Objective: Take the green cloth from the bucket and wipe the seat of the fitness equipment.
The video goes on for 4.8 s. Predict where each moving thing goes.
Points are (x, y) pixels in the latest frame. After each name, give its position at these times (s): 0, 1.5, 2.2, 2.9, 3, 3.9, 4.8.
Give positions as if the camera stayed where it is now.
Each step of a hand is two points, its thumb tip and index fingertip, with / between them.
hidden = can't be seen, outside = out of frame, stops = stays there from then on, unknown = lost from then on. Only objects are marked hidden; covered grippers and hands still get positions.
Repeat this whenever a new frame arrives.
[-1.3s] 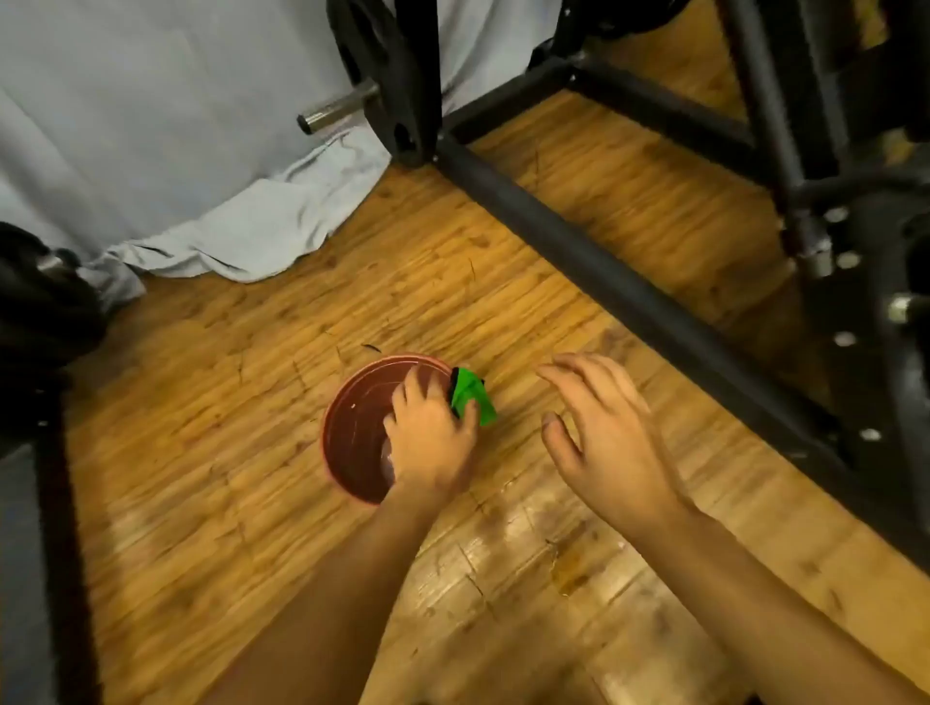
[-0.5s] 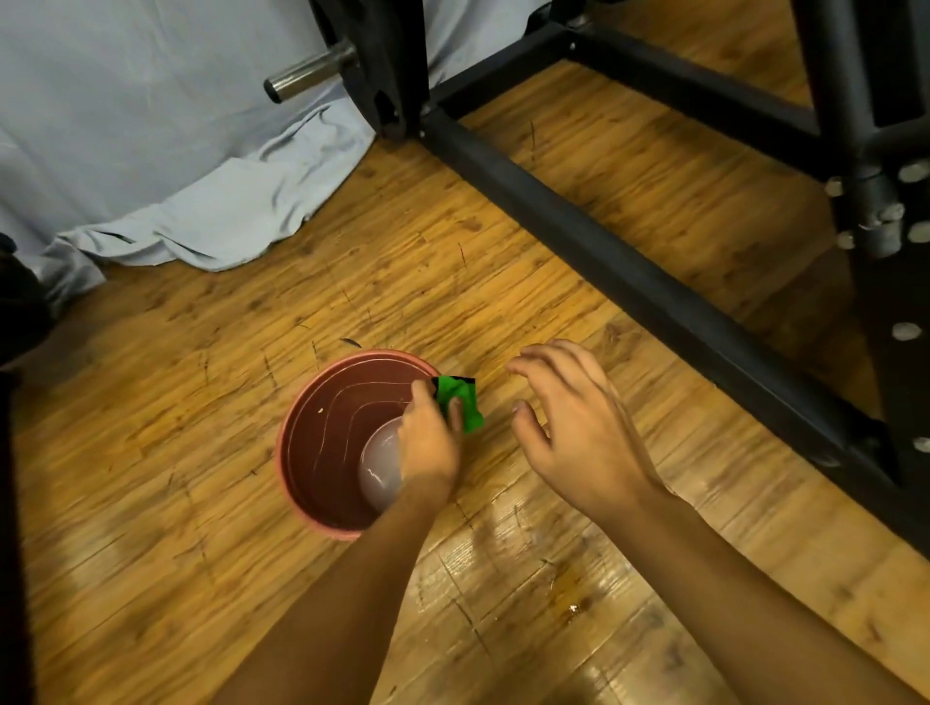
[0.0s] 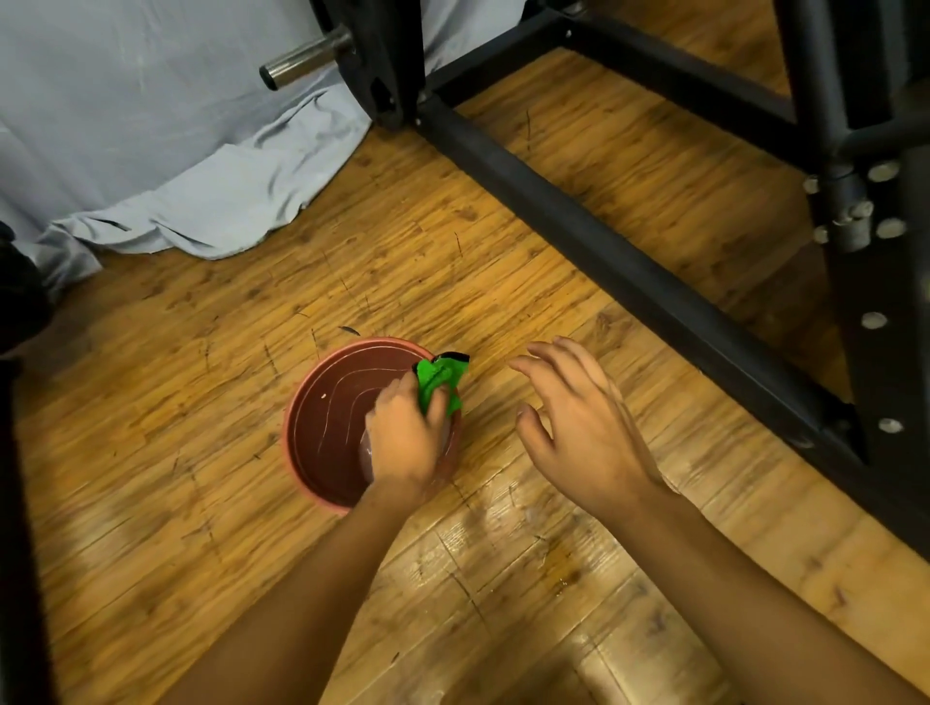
green cloth: (440, 381) hidden hidden outside outside outside outside

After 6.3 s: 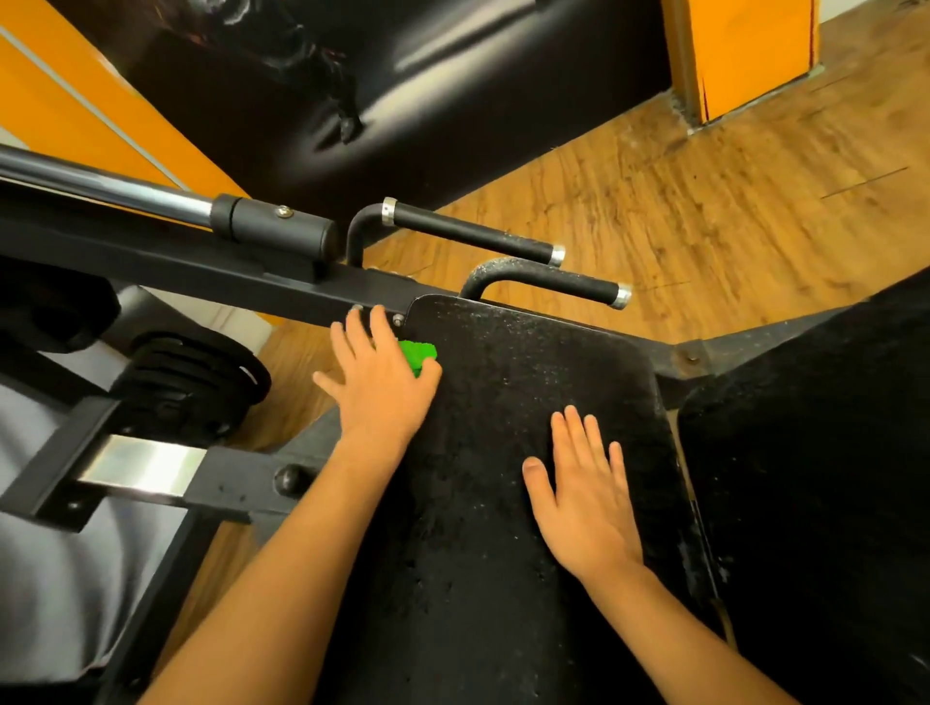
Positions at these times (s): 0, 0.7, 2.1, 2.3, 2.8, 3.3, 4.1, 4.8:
green cloth: (414, 358) hidden (431, 373) (434, 344) (427, 369) (421, 386) (407, 445) (402, 475)
left hand: (428, 357)/(381, 319) (427, 345)/(410, 307) (429, 338)/(426, 299) (429, 312)/(426, 285) (424, 333)/(422, 300) (416, 354)/(417, 318) (402, 417)/(401, 366) (399, 440)/(401, 387)

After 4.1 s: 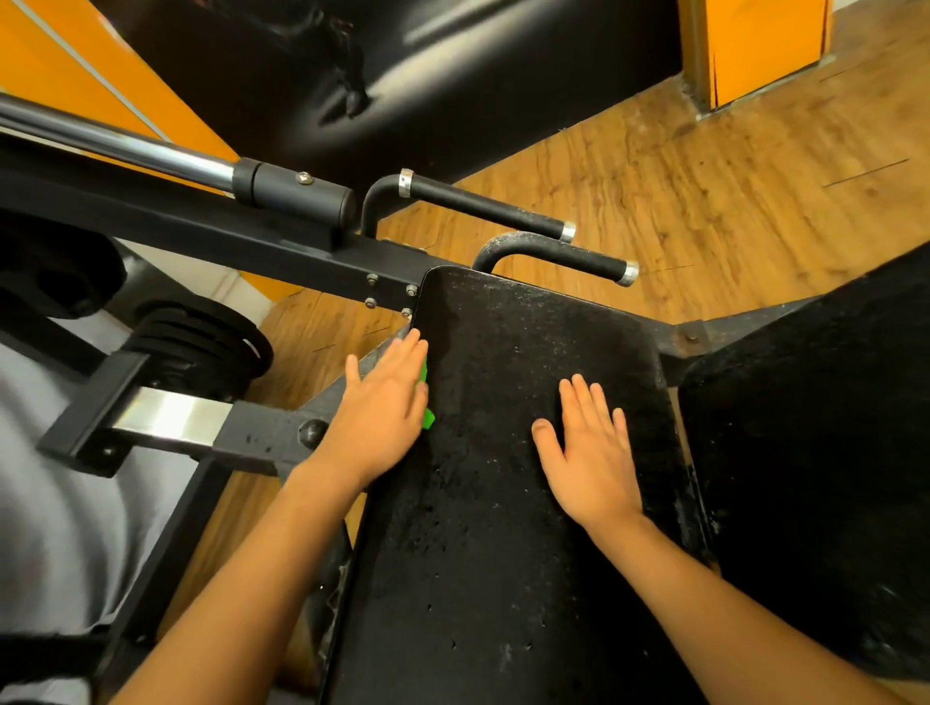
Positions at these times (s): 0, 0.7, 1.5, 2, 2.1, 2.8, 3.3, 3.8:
green cloth: (424, 404) (420, 431) (401, 525) (388, 551) (389, 555) (380, 597) (366, 699) (393, 568)
left hand: (420, 378)/(419, 330) (418, 398)/(419, 350) (403, 495)/(401, 426) (391, 554)/(390, 472) (397, 546)/(396, 467) (387, 593)/(391, 503) outside/(381, 584) (397, 549)/(404, 467)

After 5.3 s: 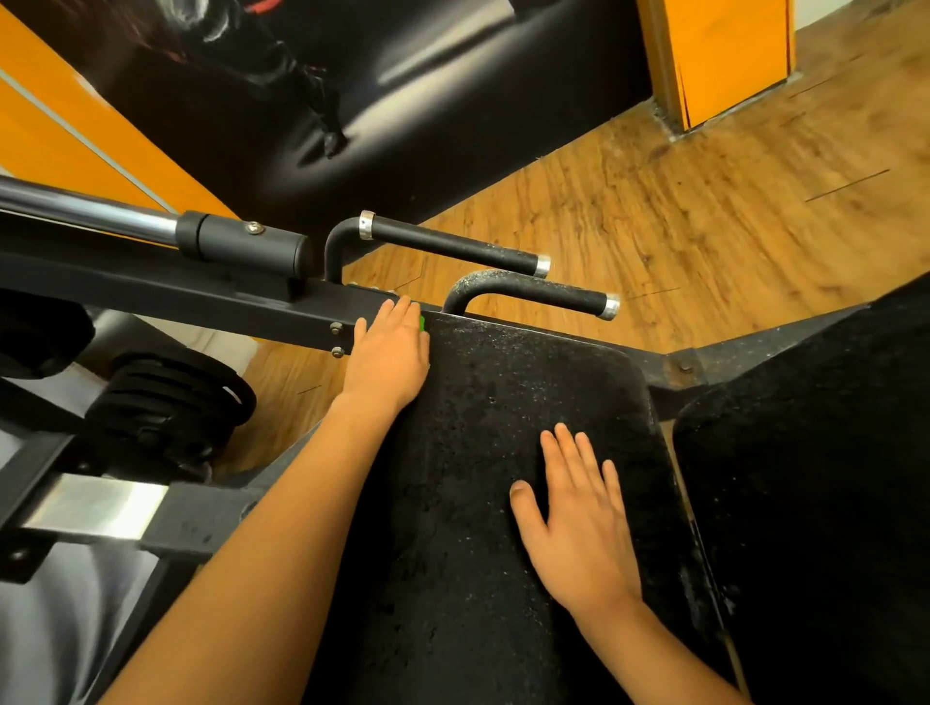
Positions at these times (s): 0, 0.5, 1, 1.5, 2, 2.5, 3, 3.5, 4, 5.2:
green cloth: (418, 324) (402, 347) (402, 366) (394, 415) (397, 395) (383, 448) (388, 428) (370, 517) (378, 485) (361, 604)
left hand: (423, 328)/(415, 298) (421, 354)/(421, 321) (421, 371)/(418, 334) (416, 426)/(416, 382) (419, 398)/(418, 358) (406, 465)/(407, 417) (413, 433)/(409, 388) (395, 548)/(395, 487) (407, 499)/(406, 444) (393, 646)/(393, 556)

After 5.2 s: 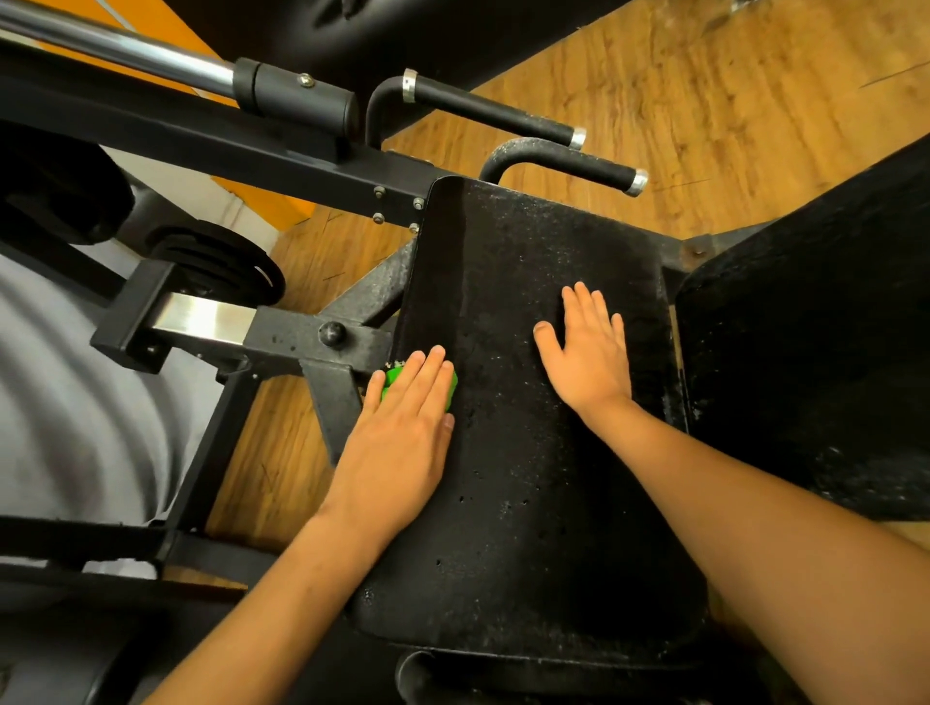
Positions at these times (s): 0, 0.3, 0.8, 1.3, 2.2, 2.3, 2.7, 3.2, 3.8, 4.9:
green cloth: (420, 387) (419, 432) (417, 423) (403, 503) (430, 385) (442, 335) (466, 204) (459, 191) (459, 216) (459, 249)
left hand: (445, 412)/(443, 359) (440, 468)/(441, 410) (432, 451)/(433, 394) (416, 541)/(419, 471) (438, 391)/(432, 335) (446, 336)/(440, 287) (470, 199)/(463, 173) (477, 198)/(477, 170) (473, 217)/(473, 185) (475, 251)/(476, 218)

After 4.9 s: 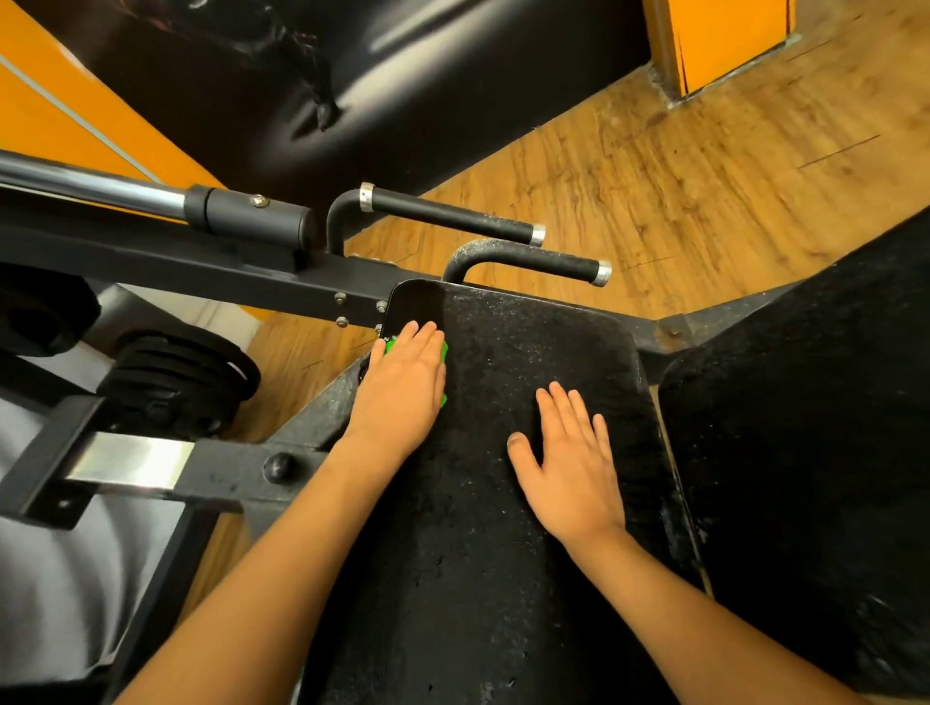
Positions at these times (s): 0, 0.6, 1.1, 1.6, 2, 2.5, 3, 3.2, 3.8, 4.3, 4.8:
green cloth: (421, 358) (423, 360) (419, 396) (418, 372) (407, 418) (411, 401) (407, 447) (402, 482) (411, 453) (401, 530) (408, 487)
left hand: (437, 360)/(438, 324) (440, 365)/(439, 328) (438, 397)/(437, 356) (436, 376)/(435, 339) (426, 426)/(426, 379) (431, 404)/(430, 363) (424, 470)/(430, 421) (420, 513)/(424, 461) (429, 472)/(430, 422) (420, 565)/(423, 503) (431, 514)/(431, 451)

